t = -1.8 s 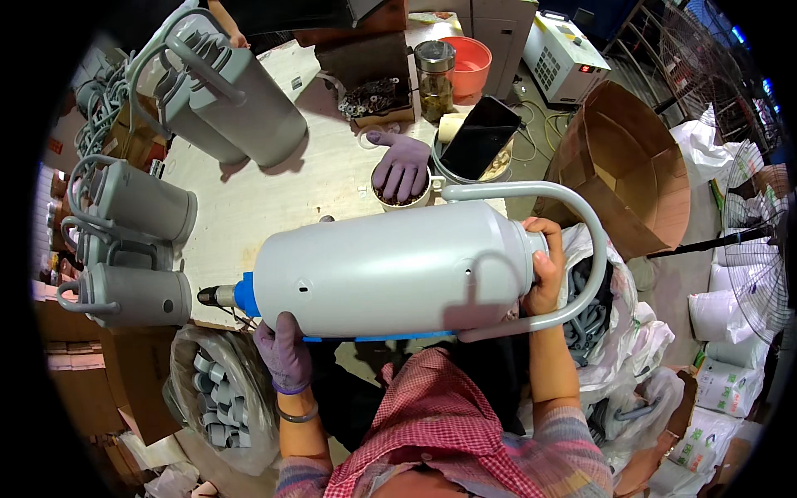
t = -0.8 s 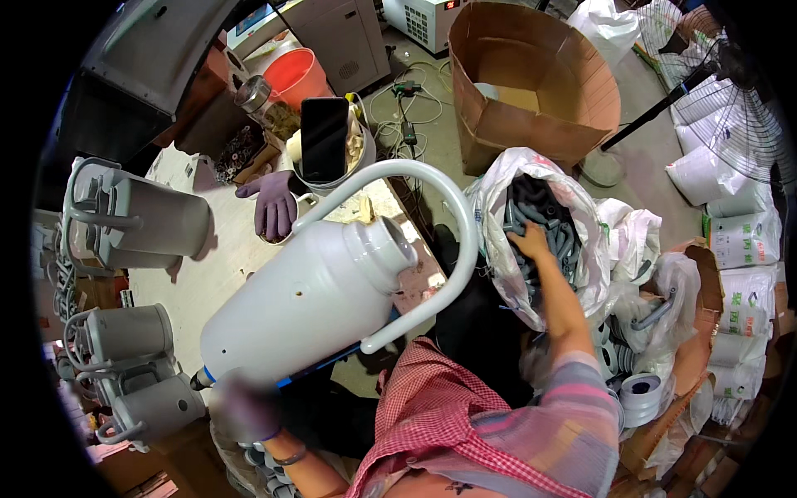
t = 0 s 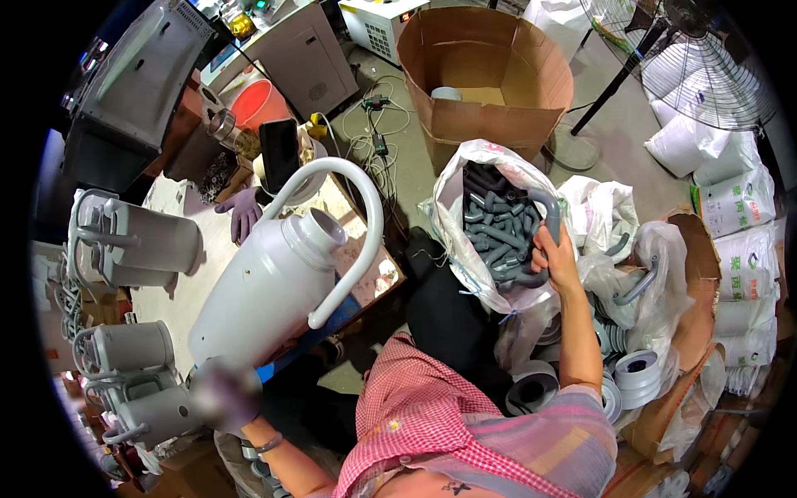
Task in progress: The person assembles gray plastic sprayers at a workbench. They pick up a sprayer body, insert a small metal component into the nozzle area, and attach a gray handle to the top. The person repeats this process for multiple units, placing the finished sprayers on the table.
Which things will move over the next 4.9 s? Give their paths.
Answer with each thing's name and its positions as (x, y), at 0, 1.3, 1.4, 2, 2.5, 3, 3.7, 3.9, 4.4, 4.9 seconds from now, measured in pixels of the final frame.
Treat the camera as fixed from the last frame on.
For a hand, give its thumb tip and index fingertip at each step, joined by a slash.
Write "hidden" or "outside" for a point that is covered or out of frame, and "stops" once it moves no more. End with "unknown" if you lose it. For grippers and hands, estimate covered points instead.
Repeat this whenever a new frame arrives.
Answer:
gray plastic sprayer body: (264, 296) (241, 311) (241, 310) (241, 309) (230, 320) (241, 315) (358, 267) (375, 290) (389, 271) (416, 244)
dark gray curved handle: (550, 224) (503, 52) (298, 63) (184, 275) (201, 278) (203, 259) (351, 187) (389, 208) (428, 195) (468, 182)
left hand: (227, 373)/(208, 360) (213, 345)/(218, 332) (212, 345)/(217, 334) (218, 342)/(222, 332) (228, 338)/(230, 327) (220, 329)/(228, 319) (290, 319)/(276, 313) (304, 313)/(284, 291) (270, 318)/(267, 317) (246, 305)/(241, 288)
right hand: (542, 223)/(541, 225) (524, 107)/(516, 83) (332, 106)/(329, 91) (186, 276)/(190, 264) (200, 276)/(206, 261) (203, 253)/(210, 241) (362, 201)/(352, 169) (397, 223)/(385, 192) (440, 217)/(426, 185) (477, 205)/(467, 177)

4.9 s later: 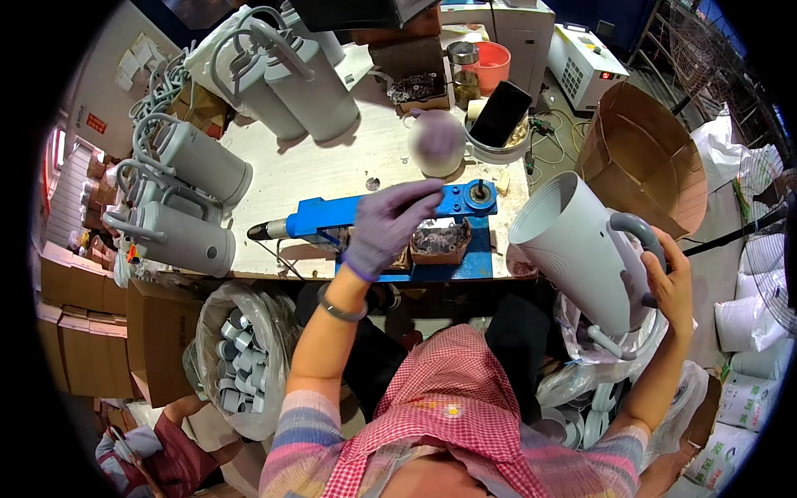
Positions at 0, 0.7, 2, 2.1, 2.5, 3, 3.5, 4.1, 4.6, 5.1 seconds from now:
gray plastic sprayer body: (585, 255) (577, 245) (577, 261) (574, 253) (570, 222) (514, 205) (515, 213) (515, 215) (502, 195) (562, 407)
dark gray curved handle: (646, 237) (640, 233) (638, 243) (638, 231) (612, 178) (532, 169) (530, 185) (535, 184) (511, 165) (627, 326)
left hand: (434, 203)/(436, 186) (486, 190)/(481, 180) (477, 193)/(480, 173) (479, 193)/(478, 174) (468, 194)/(463, 161) (454, 200)/(461, 208) (456, 196)/(463, 205) (460, 197)/(467, 207) (456, 207)/(458, 202) (484, 345)/(496, 338)
right hand: (646, 254)/(645, 233) (636, 240)/(636, 224) (634, 249)/(636, 238) (639, 232)/(635, 228) (609, 167)/(614, 180) (519, 155)/(540, 157) (499, 166)/(544, 172) (497, 169)/(543, 170) (496, 162)/(536, 166) (637, 329)/(608, 322)

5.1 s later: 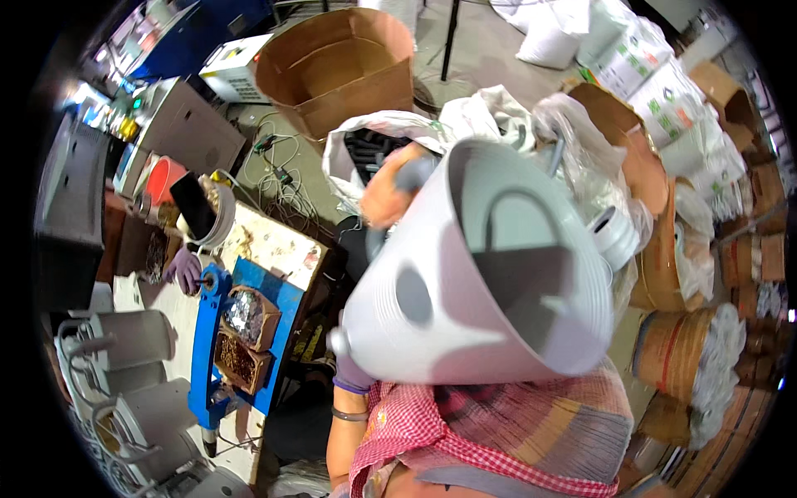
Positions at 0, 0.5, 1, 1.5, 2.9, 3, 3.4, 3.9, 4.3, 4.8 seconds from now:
gray plastic sprayer body: (467, 280) (351, 340) (293, 362) (309, 429) outside outside outside outside outside outside
gray sprayer with side handle: (157, 468) (157, 468) (157, 468) (157, 468) (157, 468) (157, 468) (157, 468) (184, 470) (162, 458) (153, 460)
dark gray curved handle: (408, 181) (243, 310) (199, 362) (248, 455) outside outside (181, 486) outside outside hidden
round gray base cap: hidden (535, 229) (453, 306) (393, 368) hidden hidden hidden hidden hidden hidden
left hand: (360, 331)/(366, 313) (290, 406)/(292, 388) (283, 457)/(277, 439) outside/(318, 494) unknown
right hand: (368, 194)/(356, 219) (546, 240)/(545, 216) (477, 271)/(454, 259) (408, 353)/(386, 345) (204, 435)/(190, 420) (223, 461)/(199, 449) (208, 453)/(183, 445) (212, 471)/(172, 441) (186, 457)/(158, 436) (159, 497)/(150, 497)

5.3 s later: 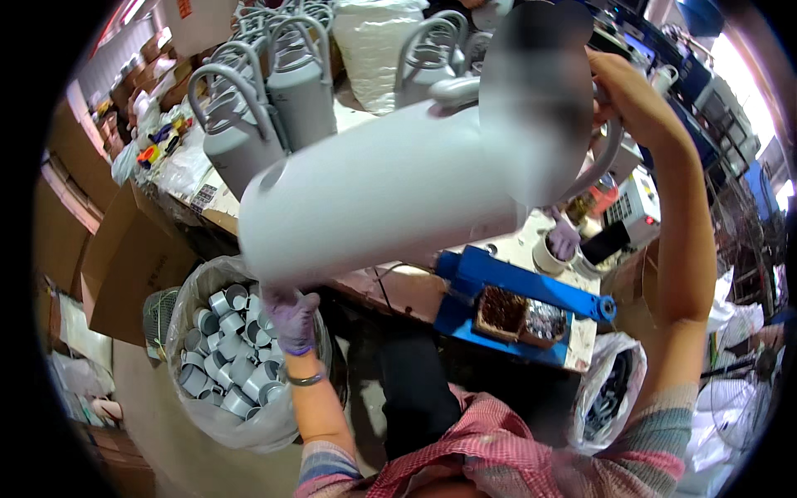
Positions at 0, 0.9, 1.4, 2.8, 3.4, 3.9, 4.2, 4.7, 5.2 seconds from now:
gray plastic sprayer body: (405, 187) (624, 381) (611, 387) (595, 386) (596, 394) (595, 392) (595, 389) (596, 386) (599, 381)
small metal washer: hidden hidden hidden hidden hidden hidden (557, 296) (596, 300) hidden
left hand: (316, 289)/(288, 254) (503, 315)/(501, 290) (489, 304)/(485, 298) (527, 332)/(528, 323) (564, 307)/(572, 298) (545, 298)/(550, 276) (547, 309)/(557, 296) (589, 305)/(592, 293) (611, 304)/(608, 286)
right hand: (602, 43)/(574, 60) (687, 430)/(687, 419) (672, 436)/(671, 426) (668, 423)/(663, 410) (667, 429)/(664, 414) (669, 425)/(666, 411) (669, 422)/(666, 407) (670, 420)/(666, 407) (675, 411)/(670, 399)

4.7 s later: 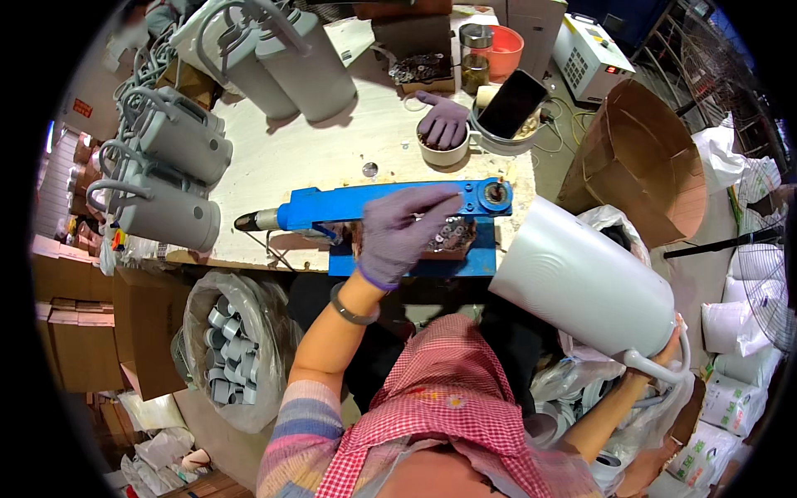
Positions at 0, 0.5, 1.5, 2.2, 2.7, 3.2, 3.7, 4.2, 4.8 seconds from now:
gray plastic sprayer body: (585, 281) (589, 274) (429, 198) (427, 199) (415, 219) (392, 205) (378, 192) (417, 193) (423, 198)
dark gray curved handle: hidden hidden hidden hidden hidden (593, 267) (631, 302) (627, 307) (656, 325)
left hand: (452, 207)/(453, 189) (499, 193)/(495, 167) (324, 240)/(321, 230) (315, 244)/(316, 241) (312, 244)/(309, 234) (291, 226)/(293, 210) (285, 226)/(283, 214) (320, 226)/(320, 216) (329, 228)/(331, 214)
right hand: (679, 331)/(673, 311) (683, 319)/(676, 301) (558, 204)/(549, 175) (555, 211)/(546, 181) (565, 246)/(571, 216) (580, 270)/(592, 265) (618, 305)/(625, 288) (615, 320)/(632, 304) (652, 335)/(659, 321)

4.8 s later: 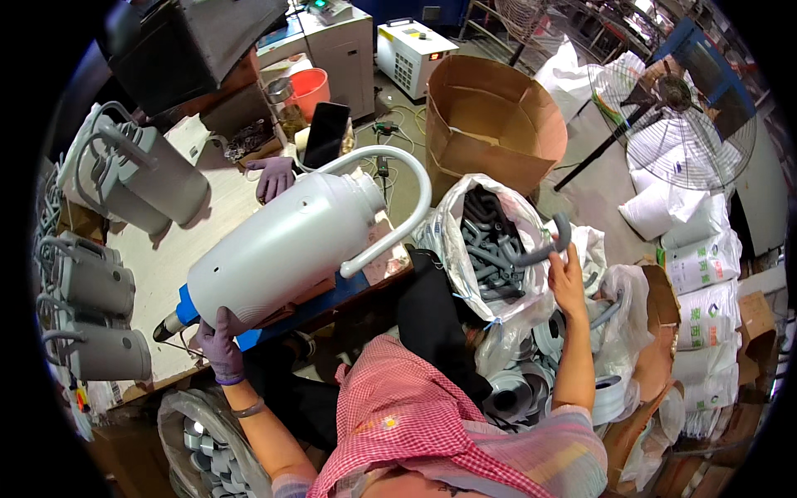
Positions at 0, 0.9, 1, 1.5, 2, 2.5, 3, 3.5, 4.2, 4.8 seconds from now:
gray plastic sprayer body: (280, 251) (272, 254) (272, 255) (264, 257) (265, 257) (241, 279) (387, 213) (406, 227) stops
dark gray curved handle: (552, 247) (251, 129) (230, 154) (226, 198) (228, 205) (207, 237) (409, 142) (451, 167) (461, 178) (455, 183)
left hand: (217, 310)/(217, 299) (217, 302)/(214, 290) (220, 302)/(218, 290) (224, 302)/(223, 293) (227, 303)/(224, 293) (234, 322)/(225, 304) (288, 286)/(282, 276) (282, 295)/(275, 288) (286, 257)/(281, 240) (312, 233)/(287, 205)
right hand: (552, 257)/(553, 241) (276, 135)/(283, 161) (242, 157)/(260, 177) (232, 201)/(258, 205) (231, 211)/(259, 211) (208, 242)/(219, 219) (407, 142)/(409, 138) (450, 171)/(453, 167) (460, 184)/(465, 174) (456, 189)/(461, 183)

